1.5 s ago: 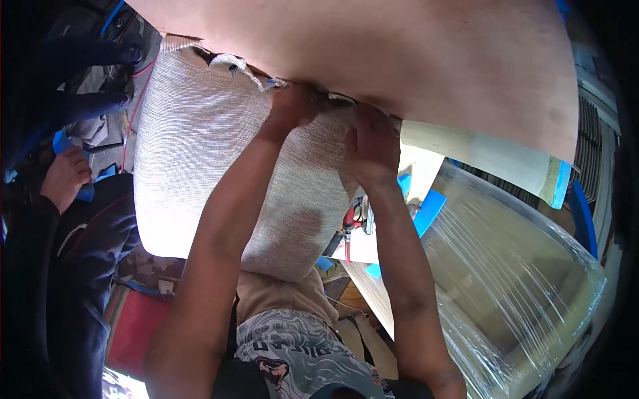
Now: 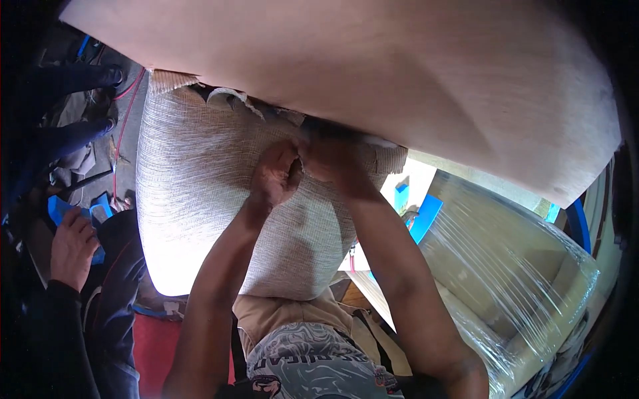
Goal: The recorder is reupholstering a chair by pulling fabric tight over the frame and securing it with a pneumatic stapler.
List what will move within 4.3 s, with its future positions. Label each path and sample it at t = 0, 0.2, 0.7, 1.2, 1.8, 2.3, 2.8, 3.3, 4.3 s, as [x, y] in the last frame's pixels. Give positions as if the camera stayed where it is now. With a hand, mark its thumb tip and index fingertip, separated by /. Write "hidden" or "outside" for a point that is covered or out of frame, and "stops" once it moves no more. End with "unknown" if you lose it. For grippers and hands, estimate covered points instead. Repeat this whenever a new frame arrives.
left hand: [295, 167]/[298, 156] [295, 161]/[298, 154] [297, 163]/[296, 147] [304, 176]/[305, 156] [304, 149]/[307, 125] [305, 157]/[308, 132] [325, 165]/[318, 136] [313, 181]/[312, 164] [317, 167]/[315, 136]
right hand: [300, 139]/[309, 131] [300, 135]/[307, 128] [302, 140]/[311, 129] [313, 186]/[318, 159] [310, 162]/[315, 143] [317, 171]/[319, 141] [339, 138]/[334, 118] [324, 172]/[323, 165] [343, 182]/[344, 166]

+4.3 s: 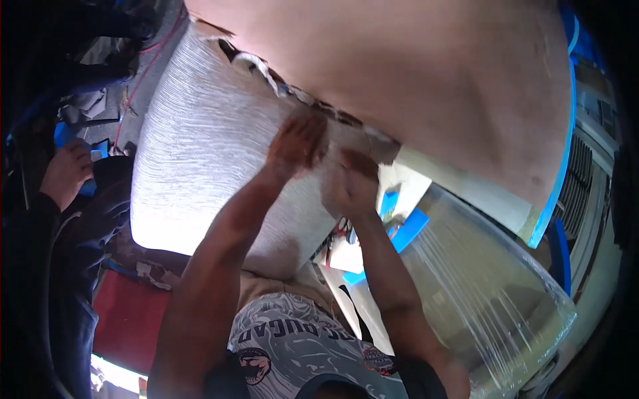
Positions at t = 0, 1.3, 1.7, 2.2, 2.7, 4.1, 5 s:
red and gray pneumatic stapler: [343, 228] [390, 226] [308, 112] [301, 103] [301, 102] [366, 242] [340, 229]
gray woven upholstery fabric: [242, 160] [244, 168] [245, 172] [248, 166] [247, 163] [250, 164] [243, 157]
left hand: [316, 152]/[320, 123] [325, 147]/[325, 120] [332, 150]/[330, 125] [330, 153]/[330, 135] [326, 149]/[326, 137] [340, 125]/[338, 111] [332, 128]/[327, 113]
right hand: [337, 167]/[341, 152] [390, 246]/[394, 242] [336, 121]/[357, 115] [327, 124]/[342, 117] [323, 125]/[339, 120] [362, 261]/[374, 255] [329, 245]/[342, 236]

